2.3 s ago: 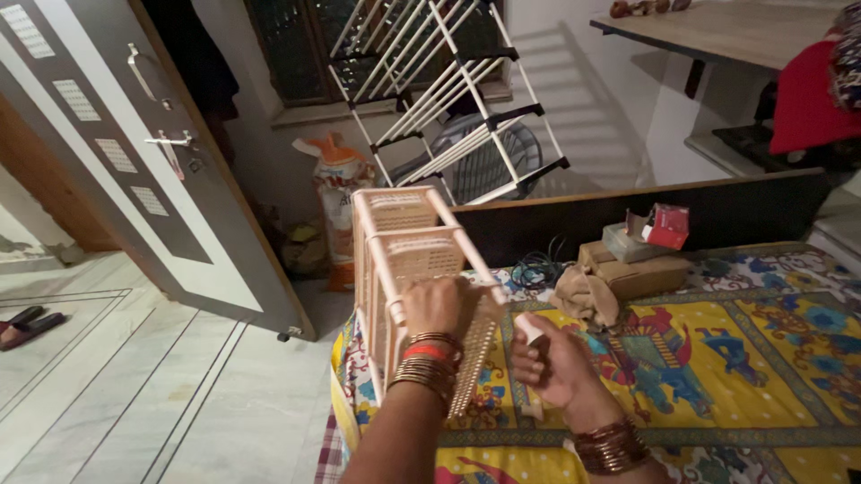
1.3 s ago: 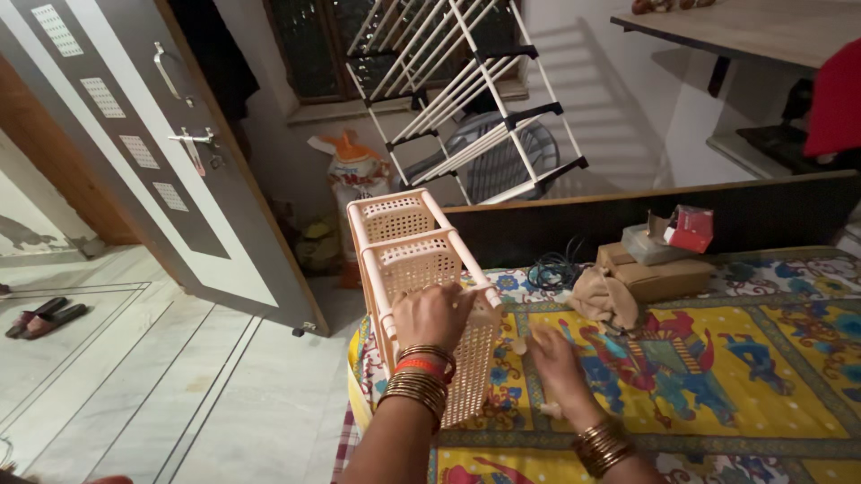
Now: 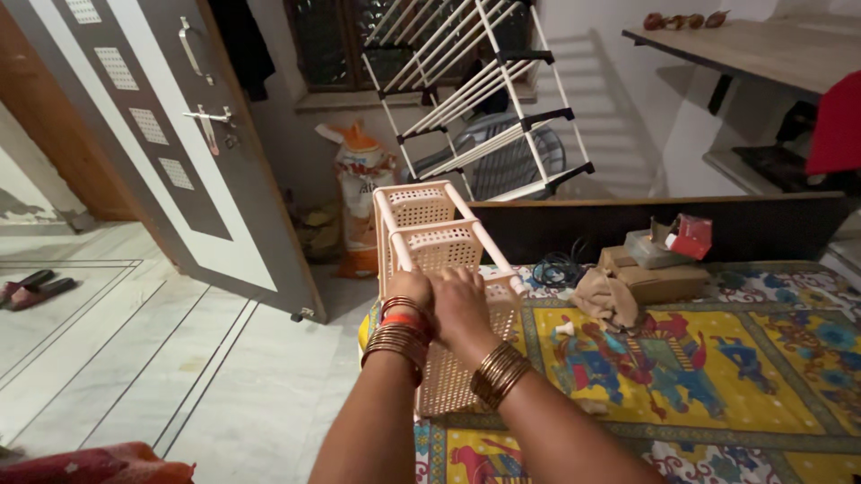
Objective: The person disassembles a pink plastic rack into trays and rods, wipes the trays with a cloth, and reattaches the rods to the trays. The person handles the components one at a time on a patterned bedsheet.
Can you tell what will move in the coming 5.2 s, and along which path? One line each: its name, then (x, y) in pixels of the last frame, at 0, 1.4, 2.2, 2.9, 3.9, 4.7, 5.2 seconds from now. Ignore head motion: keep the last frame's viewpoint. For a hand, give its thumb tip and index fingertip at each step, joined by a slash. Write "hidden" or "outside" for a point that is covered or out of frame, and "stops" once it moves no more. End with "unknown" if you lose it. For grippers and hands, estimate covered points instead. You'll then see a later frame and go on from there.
pink plastic rack: (437, 276) (449, 289) (474, 276) (464, 276) (475, 316) (455, 321) (457, 314)
pink perforated tray: (464, 350) (435, 359) (430, 337) (421, 329) (477, 325) (528, 392) (524, 379)
pink perforated tray: (441, 255) (452, 273) (478, 260) (467, 254) hidden (435, 346) (471, 334)
left hand: (414, 267)/(414, 282) (506, 308)/(490, 297) (500, 306)/(499, 293) (484, 312)/(470, 294) (377, 250)/(351, 249) (537, 306)/(535, 299) (517, 264)/(514, 259)
right hand: (425, 315)/(431, 281) (499, 282)/(486, 294) (516, 257)/(511, 271) (521, 275)/(494, 288) (567, 258)/(559, 260) (531, 303)/(533, 310) (583, 307)/(573, 285)

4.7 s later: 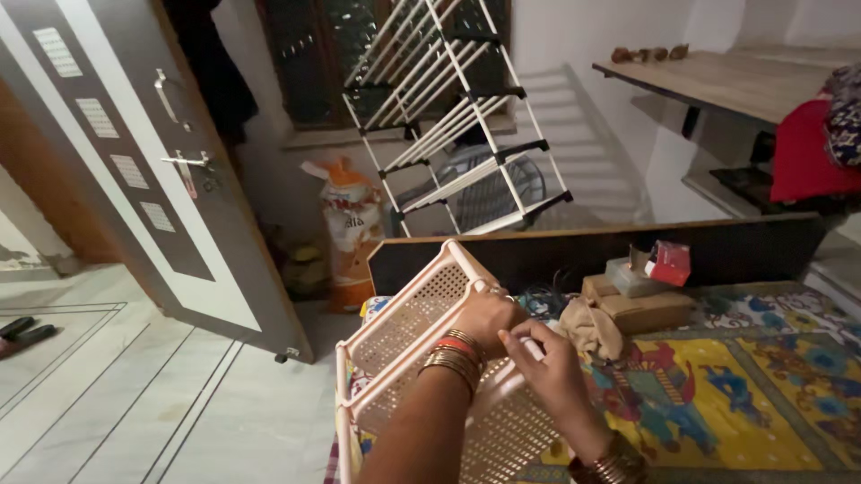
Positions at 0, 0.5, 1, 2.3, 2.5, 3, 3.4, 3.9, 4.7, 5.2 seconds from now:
pink plastic rack: (430, 356) (433, 349) (454, 317) (454, 312) (459, 314) (471, 319) (429, 300) (400, 324) (409, 337) (421, 358)
pink perforated tray: (504, 430) (501, 416) (501, 375) (501, 408) (504, 411) (517, 419) (549, 466) (562, 416) (643, 363) (650, 367)
pink perforated tray: (410, 383) (446, 370) (456, 290) (447, 312) (452, 314) (463, 319) (470, 336) (448, 339) (442, 338) (463, 353)
pink plastic rod: hidden hidden hidden hidden hidden hidden hidden (513, 307) (493, 346) (476, 403)
pink plastic rod: hidden hidden hidden hidden hidden hidden hidden (413, 400) (443, 438) (458, 467)
pink plastic rod: hidden hidden hidden hidden hidden hidden hidden (504, 375) (507, 379) (509, 356)
pink plastic rod: hidden hidden hidden hidden hidden hidden hidden hidden (529, 319) (518, 305)
left hand: (514, 339)/(512, 332) (493, 297)/(489, 292) (451, 302)/(457, 296) (515, 331)/(516, 330) (520, 335)/(522, 331) (528, 344)/(529, 342) (505, 286)/(480, 269) (452, 301)/(445, 298) (486, 347)/(483, 332) (434, 385)/(425, 361)
right hand: (505, 338)/(508, 345) (556, 342)/(546, 318) (524, 281)/(532, 286) (516, 334)/(529, 337) (522, 337)/(535, 339) (538, 351)/(549, 351) (540, 385)/(552, 390) (581, 349)/(594, 348) (607, 424)/(600, 416) (620, 416)/(619, 396)

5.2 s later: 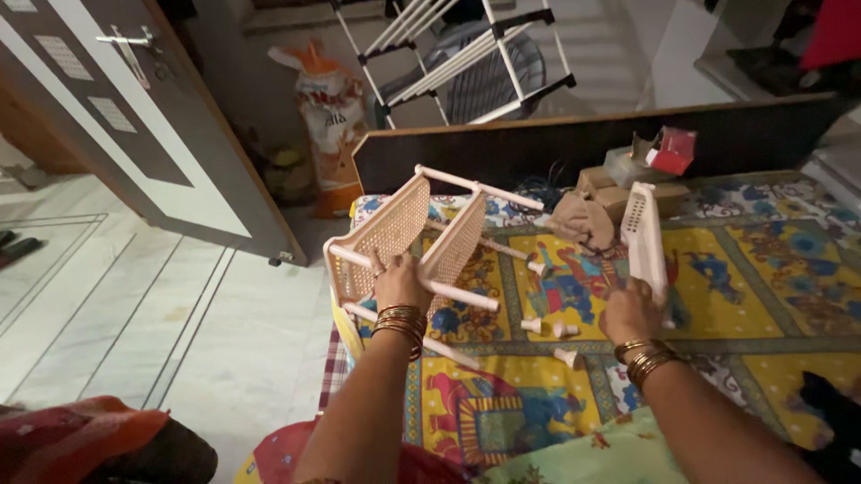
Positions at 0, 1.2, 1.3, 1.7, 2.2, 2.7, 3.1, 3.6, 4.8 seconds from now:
pink plastic rack: (410, 255) (437, 257) (437, 255) (435, 252) (443, 252) (446, 257) (397, 273) (399, 271) (406, 276)
pink perforated tray: (646, 253) (627, 288) stops
pink perforated tray: (453, 249) (472, 251) (473, 252) (474, 251) (479, 260) (476, 264) (418, 287) (418, 285) (424, 289)
pink plastic rod: (464, 296) (500, 306) (514, 300) (528, 322) (546, 351) stops
pink plastic rod: (451, 354) (482, 343) (485, 346) (479, 343) (491, 344) (532, 314) (530, 326) stops
pink plastic rod: (502, 249) (506, 225) (508, 225) (512, 223) (541, 214) (553, 222) (523, 263) (530, 270) (540, 286)
pink plastic rod: (511, 196) (519, 183) (519, 184) (520, 183) (530, 164) (536, 170) (503, 201) (499, 200) (505, 216)
left hand: (426, 280)/(416, 258) (453, 303)/(453, 290) (450, 302)/(451, 293) (450, 303)/(450, 298) (455, 304)/(440, 280) (440, 307)/(430, 277) (333, 324)/(351, 284) (382, 294)/(372, 251) (418, 270)/(393, 252)
right hand: (610, 300)/(610, 282) (492, 315)/(496, 313) (508, 312)/(510, 304) (515, 339)/(505, 321) (485, 345)/(471, 345) (520, 317)/(528, 296) (531, 284)/(547, 257) (534, 279)/(542, 280) (539, 280)/(542, 288)

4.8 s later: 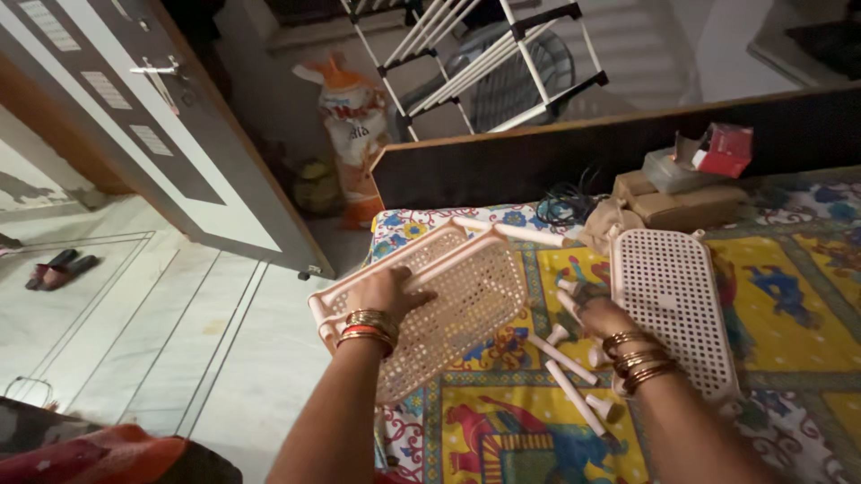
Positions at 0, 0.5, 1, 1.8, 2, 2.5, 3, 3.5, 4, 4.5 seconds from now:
pink plastic rack: (424, 302) (428, 305) (434, 311) (437, 299) (431, 297) (440, 300) (452, 288) (520, 238) (510, 248) (522, 244)
pink perforated tray: (444, 316) (456, 325) (476, 337) (471, 326) (472, 322) (482, 337) (508, 310) (568, 266) (554, 269) (565, 272)
pink plastic rod: (573, 309) (572, 336) (572, 336) (572, 336) (572, 336) (572, 336) (572, 336) hidden hidden hidden
pink plastic rod: (530, 235) (552, 255) (551, 288) (553, 291) (579, 294) hidden hidden hidden hidden hidden
left hand: (436, 296)/(410, 277) (453, 312)/(424, 296) (468, 346)/(446, 331) (457, 331)/(440, 311) (458, 328)/(440, 311) (459, 359)/(455, 351) (479, 325)/(468, 272) (570, 258)/(556, 239) (571, 271)/(545, 267) (576, 278)/(552, 269)
right hand: (573, 299)/(577, 308) (562, 271)/(558, 243) (553, 296)/(563, 304) (550, 293)/(560, 295) (576, 300)/(585, 305) (556, 287)/(558, 277) (560, 266)/(569, 256) (572, 248)/(579, 215) (567, 273)/(563, 242) (566, 272)/(561, 247)

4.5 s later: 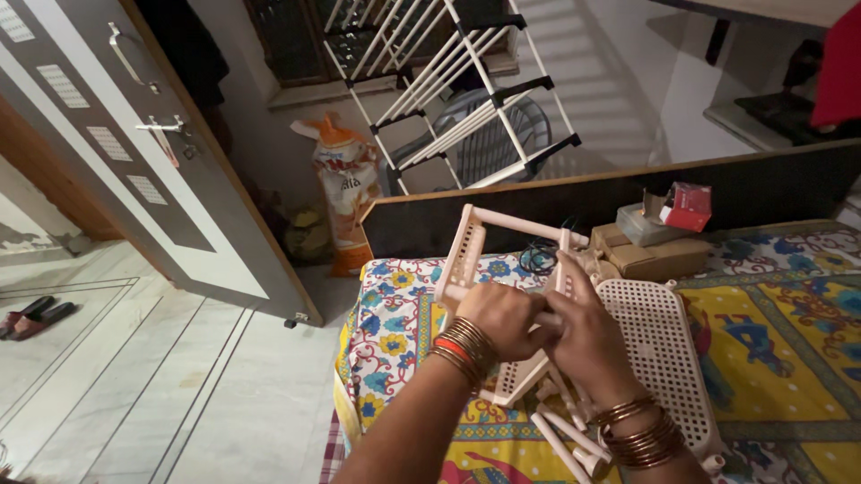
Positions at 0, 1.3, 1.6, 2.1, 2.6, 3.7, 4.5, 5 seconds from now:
pink plastic rack: (504, 296) (486, 313) (497, 320) (526, 347) (506, 339) (515, 333) (530, 315) (474, 336)
pink perforated tray: (545, 323) (537, 327) (560, 335) (587, 370) (568, 376) (576, 359) (570, 342) (530, 343)
left hand: (555, 328)/(533, 320) (513, 250)/(530, 215) (551, 267)/(549, 253) (597, 303)/(604, 295) (587, 288)/(563, 292) (477, 299)/(464, 295) (388, 334)/(416, 305) (500, 261)/(506, 215)
right hand: (546, 322)/(541, 299) (519, 349)/(521, 318) (557, 309)/(576, 259) (605, 311)/(589, 297) (584, 313)/(584, 313) (633, 287)/(591, 291) (580, 327)/(597, 288) (520, 346)/(541, 284)

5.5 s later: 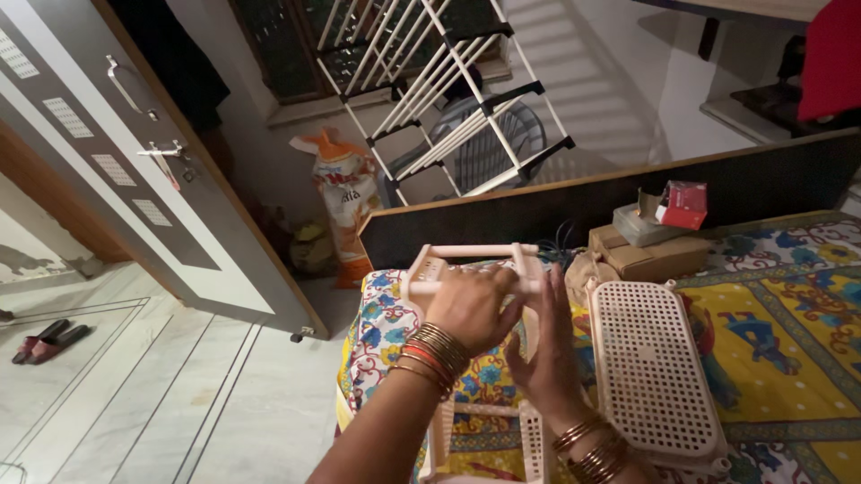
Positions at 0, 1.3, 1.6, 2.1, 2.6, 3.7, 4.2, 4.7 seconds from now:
pink plastic rack: (478, 356) (477, 381) (460, 383) (468, 390) (475, 402) (387, 432) (403, 424) (392, 431)
pink perforated tray: (531, 370) (538, 410) (542, 426) (547, 402) (550, 408) (608, 401) (644, 302) (637, 297)
left hand: (517, 301)/(503, 292) (528, 393)/(520, 374) (507, 410)/(479, 384) (502, 298)/(509, 276) (527, 320)/(520, 311) (435, 294)/(432, 306) (420, 285)/(393, 302) (377, 330)/(371, 313)
right hand: (509, 331)/(545, 276) (522, 396)/(535, 375) (515, 401)/(538, 382) (532, 322)/(528, 298) (527, 315)/(522, 311) (679, 288)/(654, 321) (786, 280)/(763, 283) (652, 296)/(667, 292)

